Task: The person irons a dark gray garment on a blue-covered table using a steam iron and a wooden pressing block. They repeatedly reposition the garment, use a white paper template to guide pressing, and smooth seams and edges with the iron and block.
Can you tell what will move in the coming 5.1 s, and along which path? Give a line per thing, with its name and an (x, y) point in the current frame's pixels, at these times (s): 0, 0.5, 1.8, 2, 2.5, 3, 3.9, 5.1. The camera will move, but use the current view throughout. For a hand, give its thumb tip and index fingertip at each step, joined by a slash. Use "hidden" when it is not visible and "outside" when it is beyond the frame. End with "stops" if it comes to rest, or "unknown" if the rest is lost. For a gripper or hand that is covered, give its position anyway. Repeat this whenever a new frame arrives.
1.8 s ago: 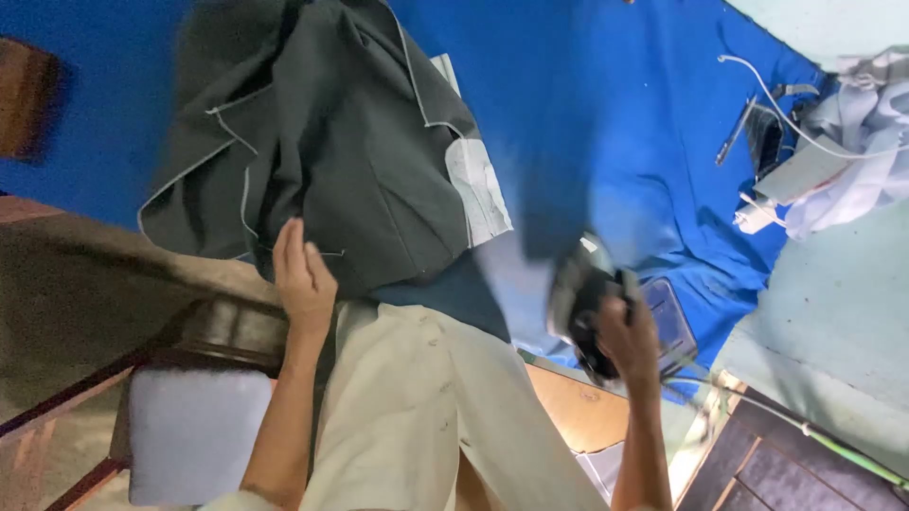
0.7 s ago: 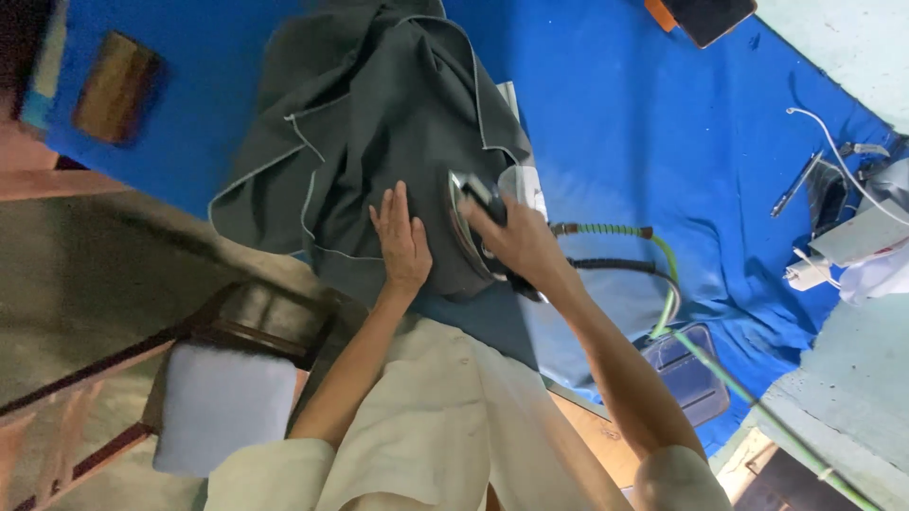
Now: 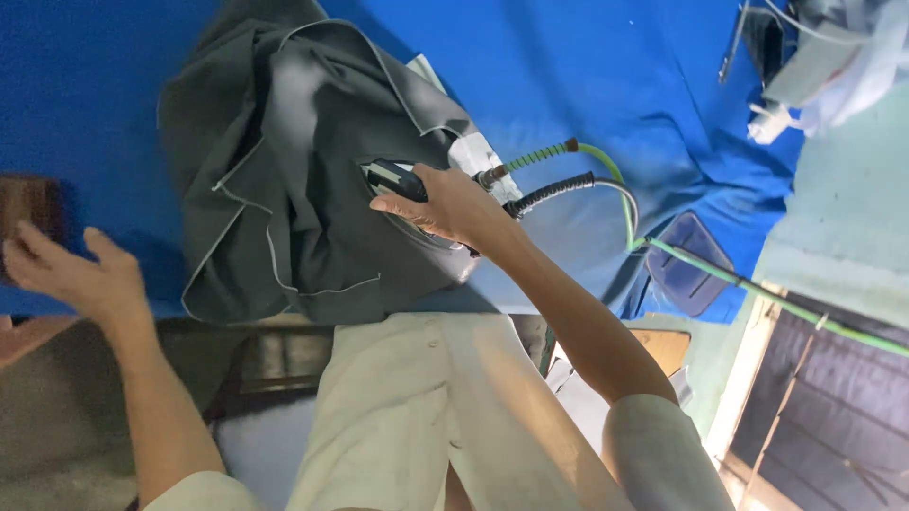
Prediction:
black and silver steam iron: (418, 199) (426, 204) (466, 234) (434, 215) (494, 265) (493, 243) (542, 312) (447, 280)
wooden pressing block: (26, 227) (21, 223) (38, 220) (43, 220) (361, 189) (395, 184) (460, 241) (119, 186)
left hand: (87, 230)/(21, 229) (63, 198)/outside (76, 197)/outside (80, 199)/(0, 182) (385, 210)/(391, 165) (418, 210)/(436, 173) (469, 251)/(499, 224) (310, 184)/(294, 176)
right hand: (375, 206)/(422, 199) (381, 206)/(429, 208) (432, 238)/(462, 255) (393, 210)/(426, 229) (482, 237)/(496, 263) (478, 246)/(495, 235) (525, 333)/(542, 314) (404, 294)/(435, 301)

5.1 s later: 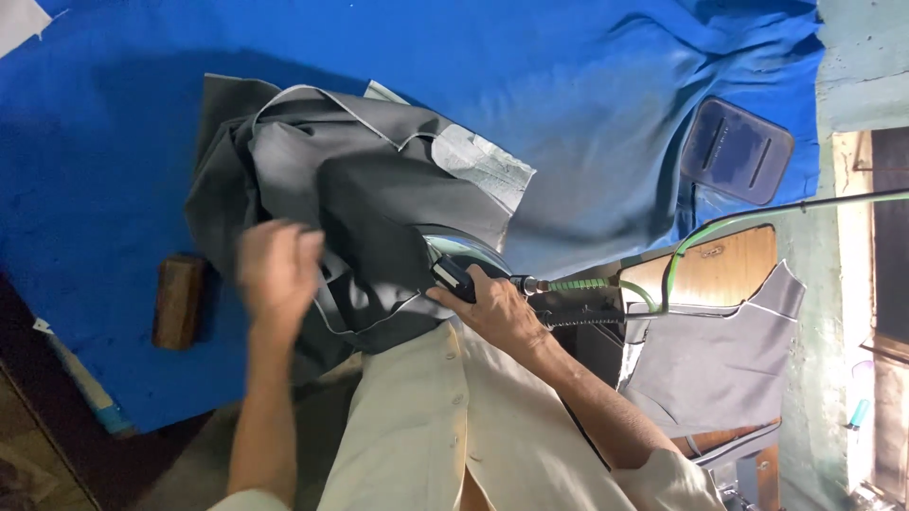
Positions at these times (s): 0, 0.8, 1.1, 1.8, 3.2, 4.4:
black and silver steam iron: (469, 270) (456, 264) (456, 261) (457, 260) (464, 268) (520, 276)
wooden pressing block: (178, 301) (178, 301) (178, 301) (178, 301) (177, 297) (401, 219)
left hand: (317, 235)/(302, 234) (382, 199)/(364, 208) (382, 201)/(363, 206) (383, 199)/(365, 207) (228, 255)/(215, 248) (432, 241)/(449, 209)
right hand: (433, 298)/(467, 294) (420, 290)/(451, 285) (419, 292)/(451, 286) (421, 294)/(449, 283) (423, 297)/(463, 292) (495, 321)/(517, 305)

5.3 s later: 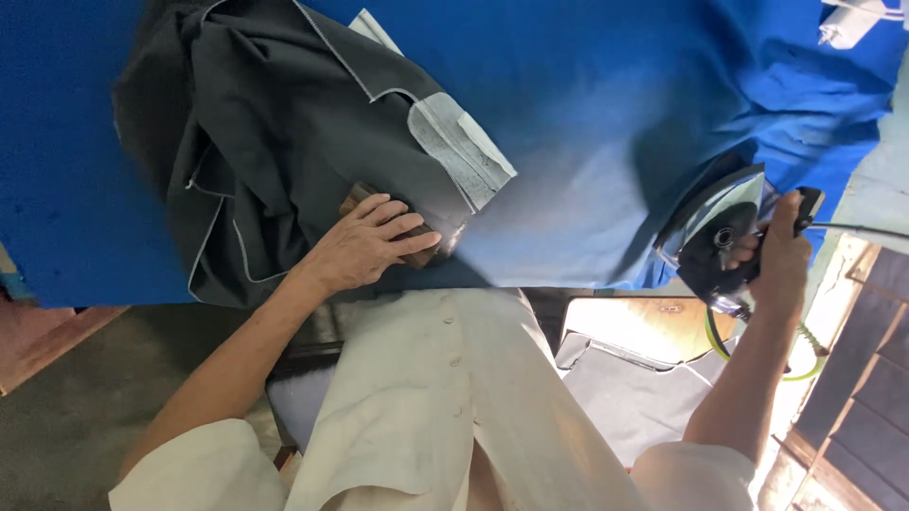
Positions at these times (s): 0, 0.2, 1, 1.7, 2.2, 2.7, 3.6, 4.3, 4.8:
dark gray garment: (291, 149) (291, 149) (291, 149) (294, 156) (333, 180) (327, 188) (319, 167) (313, 164) (313, 164)
wooden pressing block: (391, 224) (398, 231) (337, 222) (77, 177) stops
left hand: (389, 244)/(432, 238) (401, 255)/(442, 244) (357, 240)/(370, 220) (264, 284)/(245, 294) (376, 297)/(384, 318) (411, 303)/(394, 327) (274, 140)/(274, 137) unknown
right hand: (793, 188)/(758, 232) (791, 171)/(760, 219) (553, 211)/(547, 223) (492, 190)/(490, 202) (491, 185)/(506, 195) (534, 199)/(541, 196) (392, 226)/(405, 197) (465, 242)/(467, 235) (537, 240)/(533, 234)

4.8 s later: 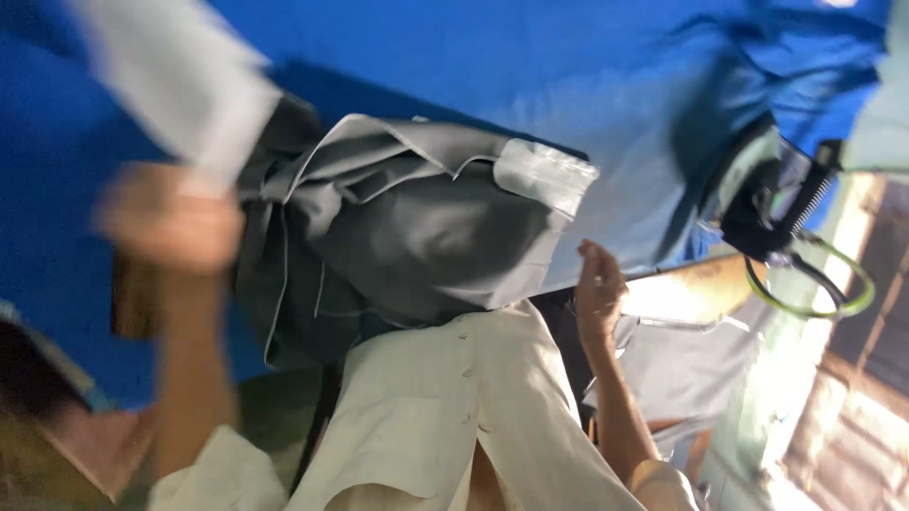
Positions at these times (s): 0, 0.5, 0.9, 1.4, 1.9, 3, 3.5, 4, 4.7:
black and silver steam iron: (764, 199) (764, 199) (761, 208) (757, 227) (506, 302) (421, 249) (413, 278) (407, 295) (407, 296)
white pressing template: (185, 78) (440, 260) (463, 240) (546, 282) (461, 273) stops
left hand: (191, 174)/(167, 184) (446, 304)/(440, 305) (457, 273)/(445, 280) (493, 272)/(505, 266) (431, 253)/(420, 226) (209, 266)/(197, 243) (184, 269)/(113, 270) (163, 262)/(87, 266) (159, 268)/(86, 279)
right hand: (596, 253)/(587, 246) (787, 211)/(796, 205) (805, 165)/(790, 185) (789, 184)/(771, 209) (479, 340)/(512, 321) (370, 272)/(423, 242) (359, 283)/(423, 275) (354, 295)/(417, 290) (359, 292)/(415, 276)

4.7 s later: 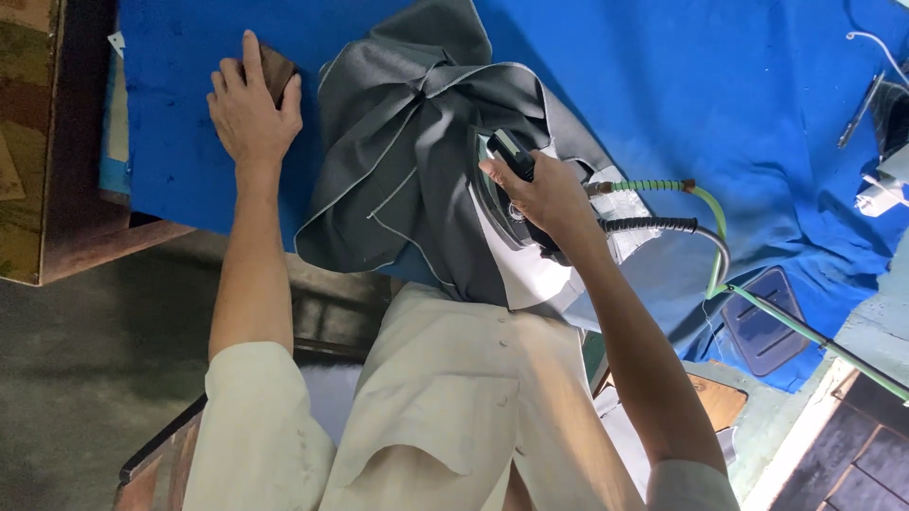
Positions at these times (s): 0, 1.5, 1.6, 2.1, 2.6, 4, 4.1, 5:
black and silver steam iron: (514, 196) (527, 184) (525, 184) (526, 186) (549, 250) (520, 170) (518, 166) (591, 238)
wooden pressing block: (261, 82) (265, 79) (265, 78) (265, 81) (269, 82) (269, 91) (268, 93) (499, 171)
left hand: (297, 76)/(247, 36) (300, 70)/(252, 32) (300, 71)/(252, 32) (301, 70)/(252, 33) (304, 71)/(254, 33) (311, 72)/(266, 37) (310, 75)/(266, 39) (511, 214)/(549, 184)
right hand: (485, 164)/(520, 192) (491, 157)/(537, 184) (492, 156)/(534, 185) (492, 160)/(539, 186) (515, 254)/(544, 274) (486, 144)/(517, 182) (486, 136)/(522, 176) (594, 209)/(594, 247)

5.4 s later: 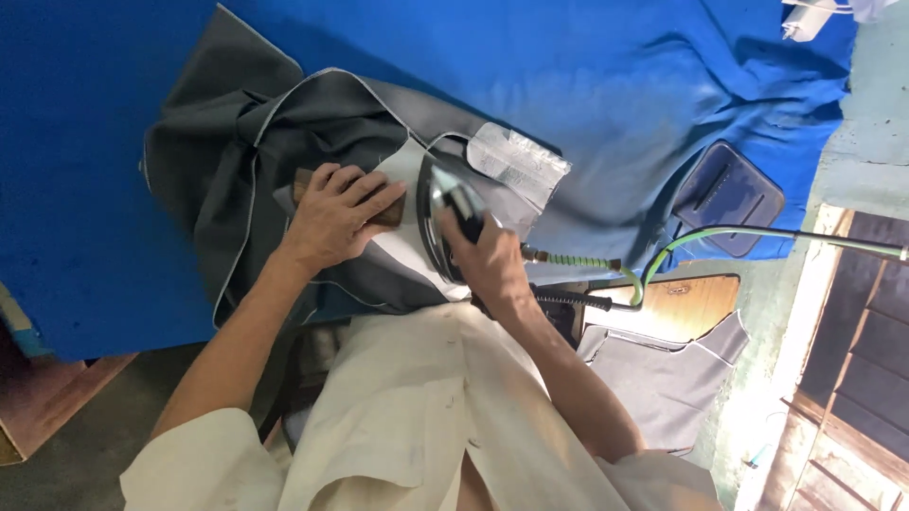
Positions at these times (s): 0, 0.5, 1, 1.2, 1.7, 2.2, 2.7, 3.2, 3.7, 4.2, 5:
black and silver steam iron: (460, 230) (461, 237) (509, 246) (597, 258) (726, 212) (717, 205) stops
dark gray garment: (310, 170) (310, 170) (310, 170) (310, 170) (310, 170) (310, 170) (324, 181) (335, 176) (362, 190) (323, 233) (322, 188)
wooden pressing block: (348, 196) (351, 197) (364, 203) (436, 232) (434, 231) (433, 231) (104, 206) (95, 208) stops
white pressing template: (406, 220) (406, 220) (406, 220) (406, 220) (406, 220) (406, 220) (406, 220) (446, 243) (442, 349) (232, 502) (321, 283)
left hand: (393, 228)/(407, 189) (390, 228)/(409, 189) (412, 234)/(427, 205) (467, 259)/(488, 238) (462, 255)/(492, 229) (450, 251)/(484, 227) (133, 173)/(62, 155) (428, 226)/(429, 228) (429, 304)/(429, 331) (171, 478)/(167, 485) (376, 216)/(354, 205)
right hand: (431, 218)/(460, 241) (433, 229)/(467, 252) (507, 219)/(524, 246) (617, 217)/(617, 245) (783, 160)/(761, 213) (783, 156)/(763, 190) (508, 189)/(510, 165) (556, 119)/(563, 145) (568, 106)/(582, 131) (566, 167)/(565, 147) (426, 262)/(429, 228)

